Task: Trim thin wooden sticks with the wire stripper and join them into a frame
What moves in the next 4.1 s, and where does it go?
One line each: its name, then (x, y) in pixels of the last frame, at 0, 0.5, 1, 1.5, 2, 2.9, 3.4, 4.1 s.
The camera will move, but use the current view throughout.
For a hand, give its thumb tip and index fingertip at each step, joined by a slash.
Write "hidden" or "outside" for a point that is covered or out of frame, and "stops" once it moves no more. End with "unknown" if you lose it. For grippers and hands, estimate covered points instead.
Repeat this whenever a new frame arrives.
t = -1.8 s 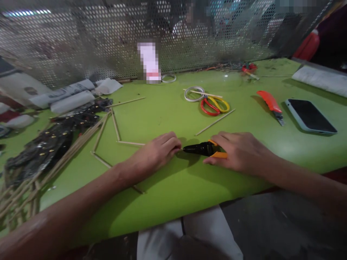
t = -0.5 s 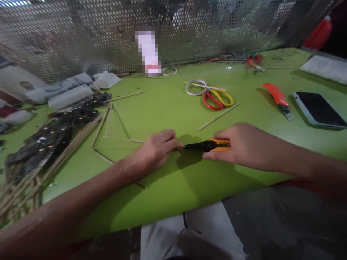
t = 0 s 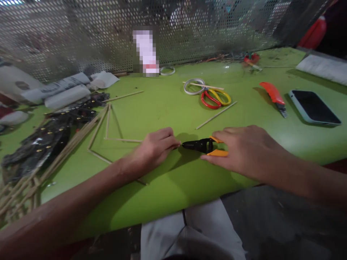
orange-handled black wire stripper: (208, 146) (208, 144) (213, 144) (210, 141) (208, 141) (213, 141) (214, 139) (208, 146)
right hand: (205, 153)/(219, 145) (212, 152)/(214, 144) (217, 152)/(215, 135) (214, 147)/(215, 130) (212, 147)/(215, 132) (213, 150)/(215, 133) (213, 150)/(216, 132) (211, 154)/(212, 135)

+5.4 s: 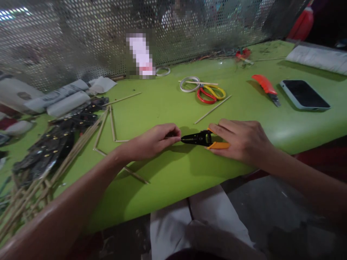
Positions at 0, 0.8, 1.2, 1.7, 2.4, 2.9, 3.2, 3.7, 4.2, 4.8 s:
orange-handled black wire stripper: (205, 138) (212, 144) (213, 144) (229, 129) (208, 143) (207, 141) (205, 140) (208, 135) (211, 137) (213, 139)
jointed wooden stick frame: (115, 140) (120, 140) (118, 142) (123, 140) (110, 147) (110, 149) (109, 148) (107, 150) (113, 147) (115, 146)
left hand: (181, 138)/(178, 142) (180, 143)/(179, 145) (179, 142)/(180, 142) (185, 145)/(186, 149) (179, 140)/(176, 146) (180, 139)/(176, 143) (178, 137)/(175, 141) (176, 134)/(177, 133) (178, 139)/(181, 141) (180, 139)/(183, 141)
right hand: (210, 145)/(209, 128) (211, 153)/(214, 136) (212, 154)/(216, 137) (223, 140)/(229, 129) (206, 155)/(211, 134) (206, 151)/(211, 132) (204, 150)/(210, 132) (204, 148)/(210, 132) (210, 150)/(214, 134) (211, 152)/(215, 135)

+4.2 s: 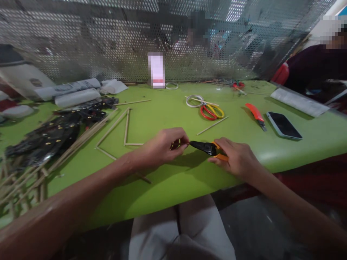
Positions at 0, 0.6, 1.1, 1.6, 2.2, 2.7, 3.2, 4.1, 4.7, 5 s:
orange-handled black wire stripper: (211, 149) (213, 151) (212, 151) (210, 151) (210, 146) (207, 146) (204, 146) (196, 122) (200, 145) (199, 137)
jointed wooden stick frame: (125, 144) (129, 143) (128, 144) (125, 142) (126, 141) (122, 141) (129, 139) (122, 131) (144, 113) (146, 113)
left hand: (184, 146)/(186, 148) (186, 146)/(188, 148) (184, 147)/(186, 149) (183, 145)/(183, 148) (183, 142)/(184, 145) (179, 136)/(179, 136) (188, 138)/(183, 138) (168, 126)/(173, 125) (172, 130)/(177, 130) (174, 129)/(178, 131)

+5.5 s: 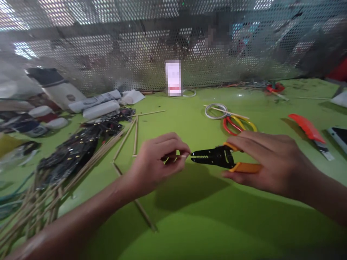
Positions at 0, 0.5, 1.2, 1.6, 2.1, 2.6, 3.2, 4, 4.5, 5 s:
orange-handled black wire stripper: (223, 157) (221, 155) (221, 154) (222, 154) (222, 155) (241, 137) (231, 168) (230, 169) (229, 170) (223, 168)
jointed wooden stick frame: (134, 155) (133, 156) (132, 157) (132, 158) (129, 157) (151, 148) (139, 151) (145, 154) (141, 157) (134, 155)
left hand: (183, 155)/(190, 155) (183, 153)/(189, 155) (182, 151)/(187, 155) (181, 151)/(187, 154) (186, 152)/(190, 156) (211, 197)/(206, 192) (194, 164)/(196, 166) (196, 167)/(200, 169) (195, 166)/(199, 169) (192, 168)/(195, 172)
right hand: (225, 172)/(230, 145) (222, 169)/(228, 145) (221, 169)/(229, 145) (220, 169)/(225, 146) (227, 166)/(225, 151) (245, 138)/(234, 133) (235, 182)/(232, 159) (233, 186)/(231, 163) (230, 184)/(229, 166) (222, 181)/(219, 156)

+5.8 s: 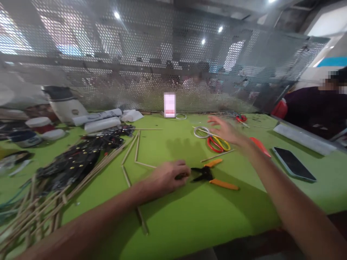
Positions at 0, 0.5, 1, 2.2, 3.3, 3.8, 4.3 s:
jointed wooden stick frame: (136, 162) (135, 158) (136, 159) (145, 163) (156, 163) (154, 164) (151, 165)
left hand: (185, 175)/(186, 178) (185, 176)/(186, 178) (184, 175)/(186, 178) (188, 167)/(190, 169) (193, 175)/(196, 175) (191, 174)/(194, 177) (191, 171)/(192, 173)
right hand: (211, 126)/(207, 120) (238, 122)/(233, 126) (218, 123)/(213, 115) (196, 167)/(195, 168) (200, 174)/(200, 175) (198, 174)/(197, 176) (198, 170)/(198, 172)

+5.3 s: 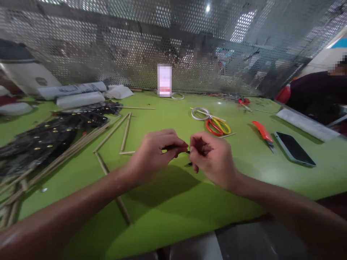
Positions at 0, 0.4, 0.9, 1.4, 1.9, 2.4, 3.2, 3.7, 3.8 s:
jointed wooden stick frame: (121, 152) (117, 148) (111, 149) (105, 151) (111, 156) (114, 153) (112, 150) (113, 149) (114, 152)
left hand: (182, 147)/(187, 149) (182, 150)/(185, 153) (182, 147)/(184, 149) (181, 150)/(178, 154) (182, 152)/(181, 155) stops
right hand: (190, 152)/(192, 150) (192, 152)/(189, 152) (185, 151)/(186, 152) (187, 151)/(186, 153) (188, 153)/(186, 156) (188, 151)/(187, 153) (183, 151)/(185, 150) (187, 151)/(185, 151) (189, 150)/(184, 151)

